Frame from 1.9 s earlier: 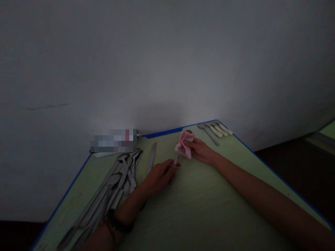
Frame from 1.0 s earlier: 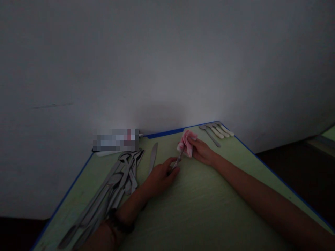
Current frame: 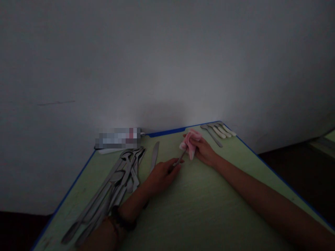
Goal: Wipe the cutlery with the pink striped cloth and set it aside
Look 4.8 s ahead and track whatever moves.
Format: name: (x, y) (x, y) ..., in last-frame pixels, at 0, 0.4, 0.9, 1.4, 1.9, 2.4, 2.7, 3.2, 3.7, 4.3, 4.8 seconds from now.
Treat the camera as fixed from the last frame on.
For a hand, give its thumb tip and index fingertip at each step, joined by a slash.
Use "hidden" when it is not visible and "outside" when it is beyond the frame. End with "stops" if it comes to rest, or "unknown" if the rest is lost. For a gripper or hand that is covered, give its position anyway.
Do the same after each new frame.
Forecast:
left hand: (180, 166)/(183, 162) (180, 167)/(183, 164) (180, 167)/(183, 162) (181, 169)/(183, 166) (180, 169)/(184, 165) (176, 161)/(182, 162) (179, 164)/(182, 163) (178, 170)/(184, 162) (179, 164)/(183, 161) (180, 168)/(182, 170) (181, 169)/(178, 176)
right hand: (191, 140)/(189, 136) (190, 145)/(190, 134) (194, 135)/(187, 140) (187, 145)/(186, 136) (189, 140)/(186, 139) (190, 139)/(184, 142) (189, 141)/(184, 142) (194, 134)/(189, 134) (193, 137)/(190, 135) (188, 141)/(185, 143) (191, 136)/(188, 139)

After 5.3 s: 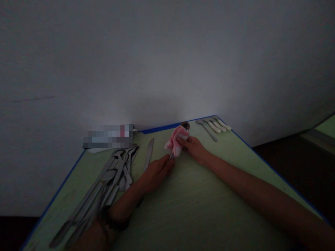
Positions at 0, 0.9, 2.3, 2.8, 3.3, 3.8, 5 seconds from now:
pink striped cloth: (176, 141) (190, 131) (173, 148) (176, 151) stops
round-bowled steel spoon: (176, 145) (169, 136) (189, 132) (208, 116) (210, 122) (205, 126) (202, 125)
left hand: (174, 162)/(172, 169) (166, 153)/(167, 161) (170, 157)/(172, 163) (173, 160)/(175, 157) (173, 160)/(175, 160) (173, 160)/(175, 160) (173, 160)/(175, 163)
right hand: (179, 139)/(175, 141) (192, 128)/(188, 129) (188, 129)/(187, 132) (212, 121)/(211, 123) (214, 120)/(216, 122) (209, 121)/(209, 124) (198, 126)/(201, 124)

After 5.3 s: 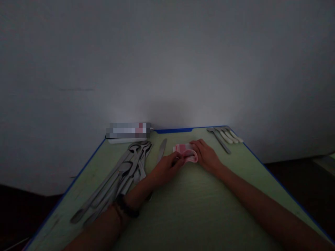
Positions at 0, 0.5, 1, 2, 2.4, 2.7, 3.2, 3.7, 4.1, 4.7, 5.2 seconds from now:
pink striped cloth: (186, 152) (180, 153) (165, 148) (166, 147) (165, 146) (165, 146) (166, 146) (166, 146) (166, 145) (169, 143) (168, 143)
pile of steel cutlery: (122, 176) (126, 181) (125, 179) (127, 179) (128, 179) (132, 177) (133, 176) (134, 174) stops
left hand: (184, 161)/(184, 165) (151, 151)/(147, 149) (145, 157)/(137, 160) (131, 174)/(131, 170) (135, 171)/(132, 168) (138, 167)/(134, 166) (136, 162)/(136, 161) (138, 160)/(143, 158) (140, 159)/(144, 148) (133, 158)/(133, 153) (149, 153)/(143, 155)
right hand: (196, 146)/(191, 143) (187, 162)/(181, 154) (161, 158)/(172, 144) (166, 152)/(172, 146) (166, 152)/(172, 147) (166, 152)/(172, 146) (168, 150)/(172, 144) (167, 150)/(171, 145) (167, 150)/(171, 144) (171, 146)/(174, 143) (169, 145)/(172, 143)

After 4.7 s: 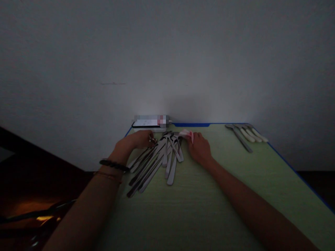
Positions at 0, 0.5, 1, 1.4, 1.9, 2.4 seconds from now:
pink striped cloth: (186, 135) (185, 134) (185, 134) (186, 134) (189, 134) (212, 129)
shiny steel spoon: hidden hidden hidden (164, 135) (165, 133) (191, 140)
left hand: (153, 146)/(154, 141) (168, 143)/(162, 144) (168, 146)/(162, 147) (165, 141)/(154, 148) (163, 138)/(157, 144) (188, 145)/(186, 150)
right hand: (188, 137)/(191, 136) (187, 136)/(189, 136) (187, 136)/(189, 136) (188, 137)/(190, 136) (191, 135)/(189, 134) (211, 133)/(210, 129)

